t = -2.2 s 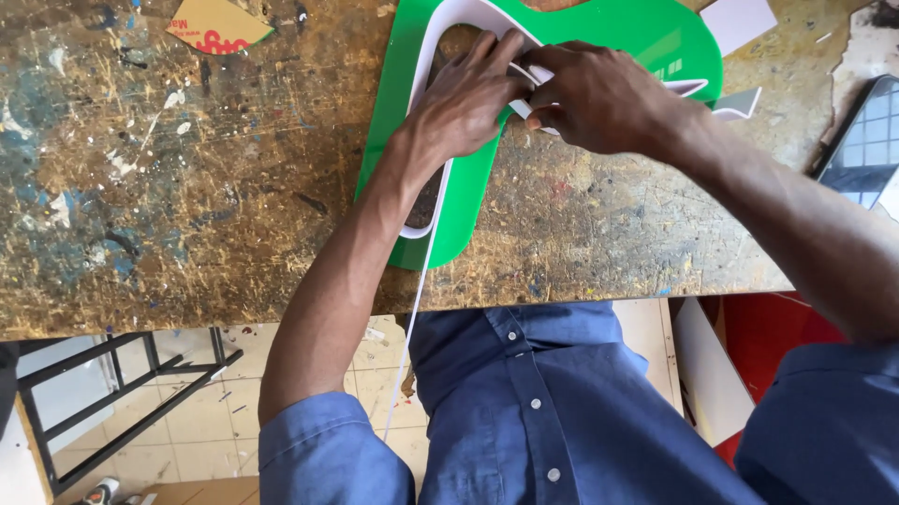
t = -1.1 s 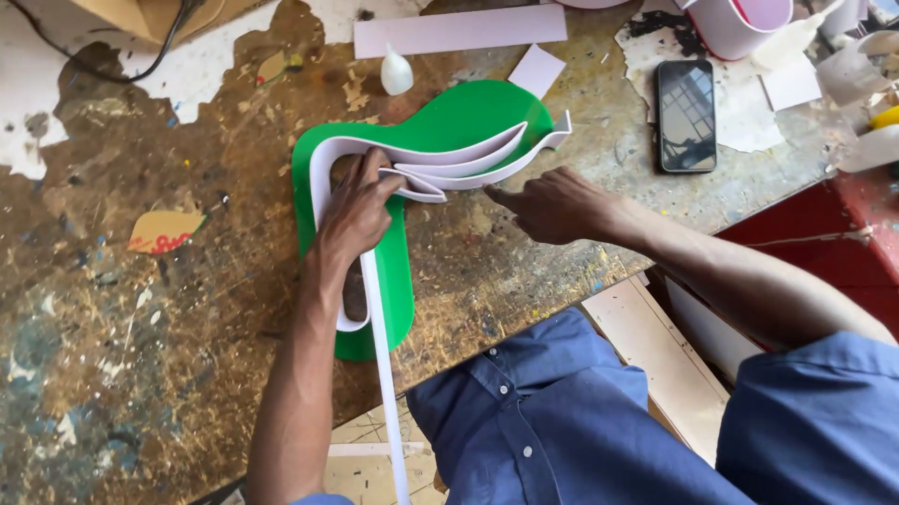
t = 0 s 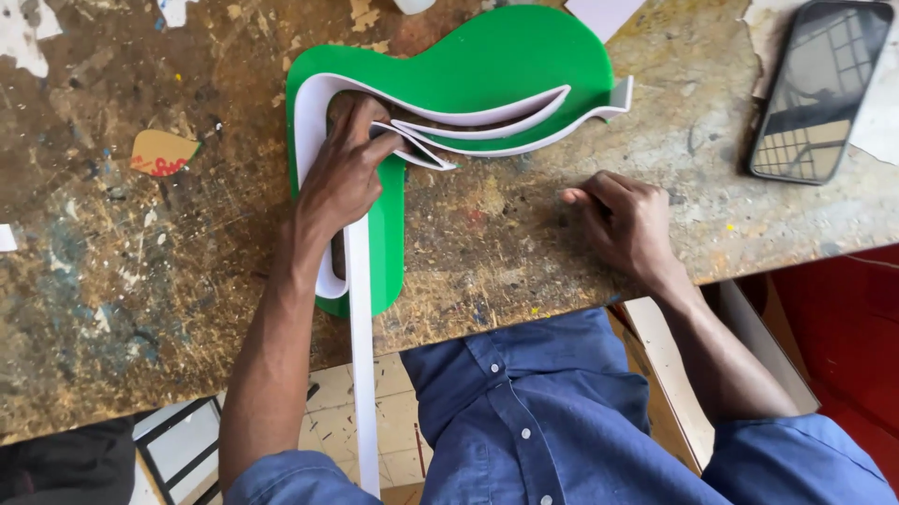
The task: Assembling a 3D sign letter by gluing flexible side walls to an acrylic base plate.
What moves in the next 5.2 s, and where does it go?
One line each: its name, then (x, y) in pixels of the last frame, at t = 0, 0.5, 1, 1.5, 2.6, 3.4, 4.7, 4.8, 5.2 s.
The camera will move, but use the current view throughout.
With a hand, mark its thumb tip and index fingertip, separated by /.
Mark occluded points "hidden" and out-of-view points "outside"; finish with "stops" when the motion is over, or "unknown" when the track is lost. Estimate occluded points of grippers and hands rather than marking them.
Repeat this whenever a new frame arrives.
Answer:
green acrylic sign letter with white side walls: (407, 133) (407, 133) (419, 137) (419, 137) (398, 128) (373, 162) (352, 172) stops
left hand: (370, 162)/(393, 155) (361, 159)/(389, 154) (343, 163)/(379, 150) (347, 163)/(371, 156) (336, 156)/(364, 161) (324, 202)/(341, 196) (320, 218)/(347, 190) stops
right hand: (573, 195)/(580, 201) (567, 191)/(576, 201) (452, 200)/(449, 166) (444, 196)/(430, 173) (431, 174)/(409, 165) (411, 188)/(406, 208) (679, 61)/(749, 11) (729, 63)/(813, 6) (779, 77)/(806, 7)

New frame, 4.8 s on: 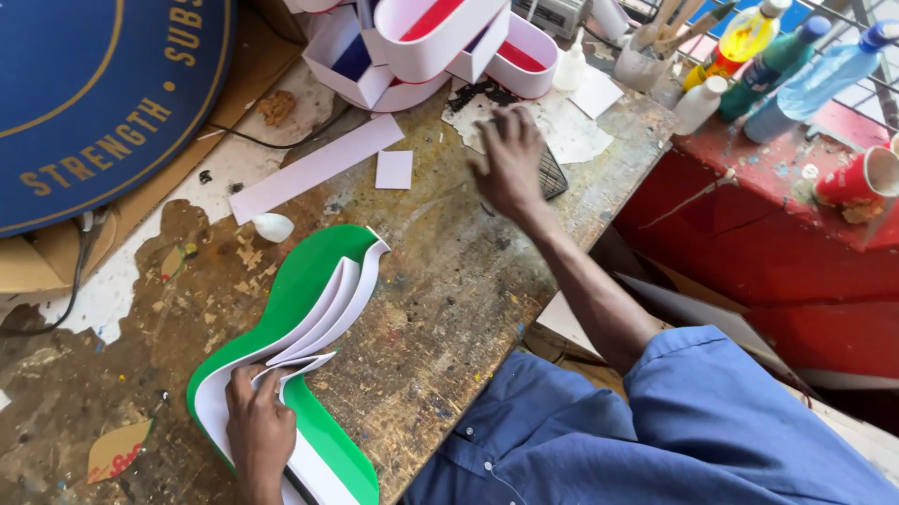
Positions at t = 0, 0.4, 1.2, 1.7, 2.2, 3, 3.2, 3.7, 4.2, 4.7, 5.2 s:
left hand: (272, 409)/(285, 374) (273, 406)/(287, 372) (267, 399)/(278, 367) (272, 405)/(278, 373) (273, 402)/(278, 372) (277, 399)/(281, 372) (281, 398)/(282, 373) (279, 386)/(282, 369) (289, 376)/(285, 364) (256, 376)/(253, 357) (271, 357)/(265, 355)
right hand: (465, 162)/(473, 122) (493, 155)/(471, 124) (297, 381)/(270, 363) (294, 367)/(273, 366) (289, 360)/(286, 350) (312, 366)/(277, 376) (309, 367)/(282, 378) (289, 382)/(278, 382) (293, 386)/(279, 391) outside (215, 420)/(203, 420)

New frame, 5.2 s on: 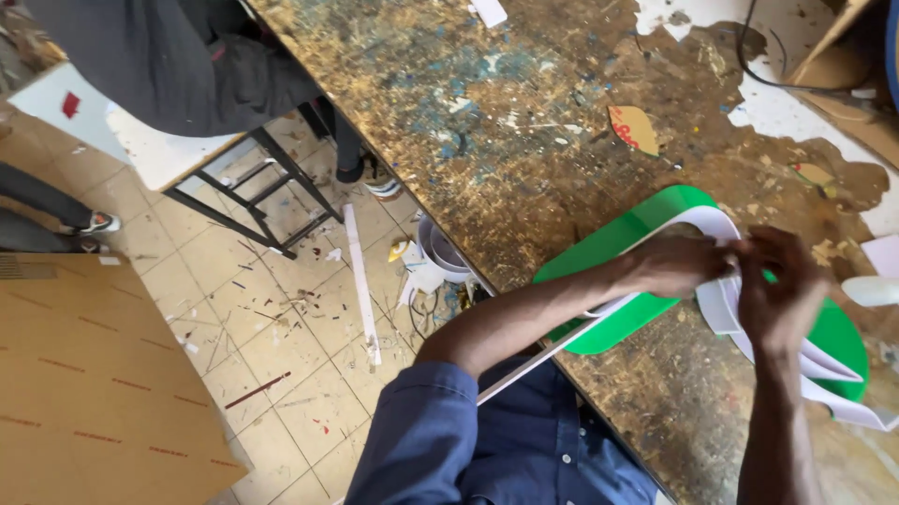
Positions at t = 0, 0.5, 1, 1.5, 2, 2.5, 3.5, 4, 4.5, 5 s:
left hand: (698, 260)/(701, 254) (691, 279)/(712, 281) (679, 278)/(702, 280) (683, 281)/(714, 277) (676, 284)/(713, 280) (676, 279)/(705, 279) (688, 280)/(713, 286) (686, 284)/(710, 289) (694, 278)/(714, 287) (680, 286)/(716, 276)
right hand: (735, 249)/(734, 236) (721, 309)/(721, 290) (726, 307)/(721, 299) (741, 314)/(726, 308) (733, 317)/(726, 309) (734, 315)/(729, 312) (737, 313)/(735, 312) (739, 314)/(737, 315) (737, 311)/(734, 315) (739, 312)/(738, 308)

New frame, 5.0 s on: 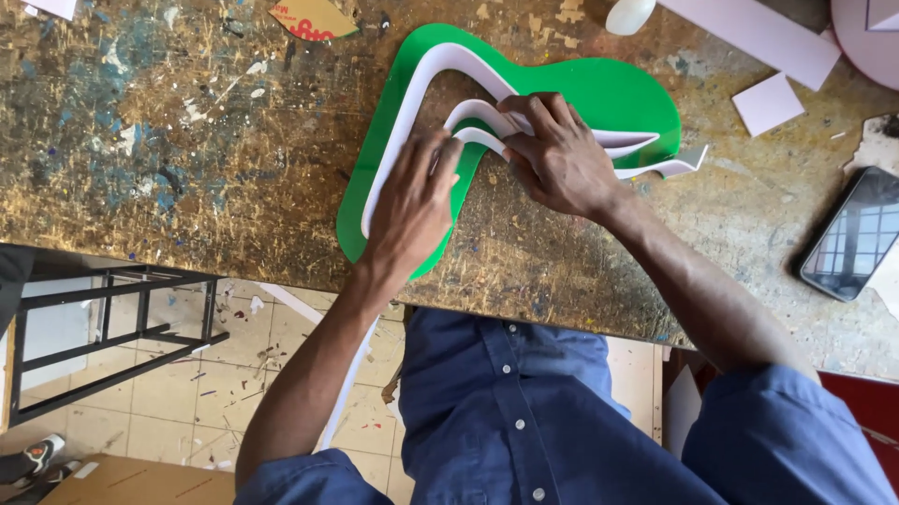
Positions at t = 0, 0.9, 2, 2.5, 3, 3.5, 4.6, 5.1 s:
black corded hair straightener: hidden hidden hidden hidden hidden (272, 113) (468, 108) (506, 92)
left hand: (443, 169)/(458, 137) (478, 131)/(483, 107) (470, 136)/(492, 124) (474, 131)/(489, 102) (164, 108)/(101, 96) (235, 163)/(231, 148) (482, 92)/(477, 54) (508, 130)/(507, 37)
right hand: (505, 152)/(507, 145) (511, 157)/(507, 149) (498, 147)/(491, 138) (479, 139)/(472, 129) (426, 156)/(429, 123) (432, 162)/(431, 124) (493, 110)/(470, 110) (469, 157)/(470, 101)

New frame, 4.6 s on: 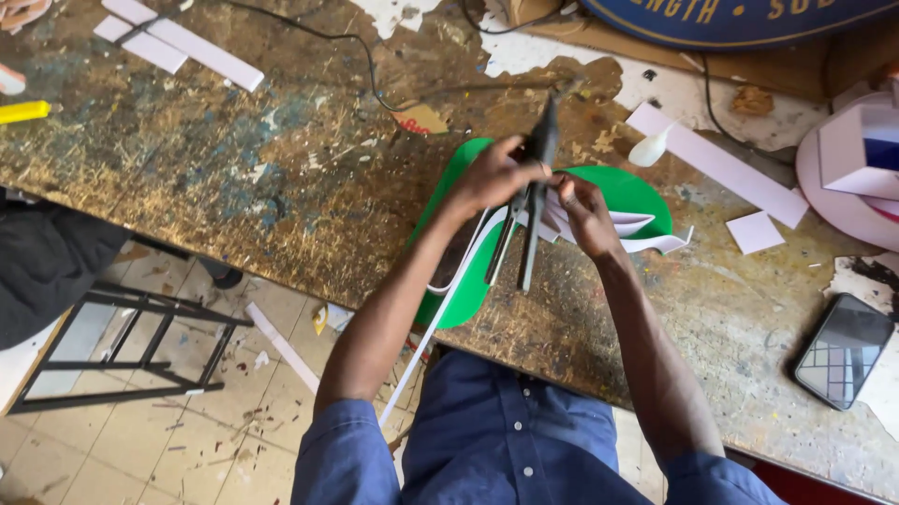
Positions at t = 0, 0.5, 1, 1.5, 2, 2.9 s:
black corded hair straightener: (532, 182) (564, 172) (620, 160) (680, 174) (604, 178) (562, 157)
left hand: (547, 171)/(543, 151) (562, 197)/(568, 141) (515, 215)/(530, 187) (499, 208)/(524, 199) (501, 211)/(513, 210) (496, 217)/(514, 206)
right hand: (554, 182)/(533, 184) (532, 210)/(538, 174) (601, 196)/(598, 161) (622, 203)/(655, 157) (558, 187)/(599, 160) (565, 166)/(566, 158)

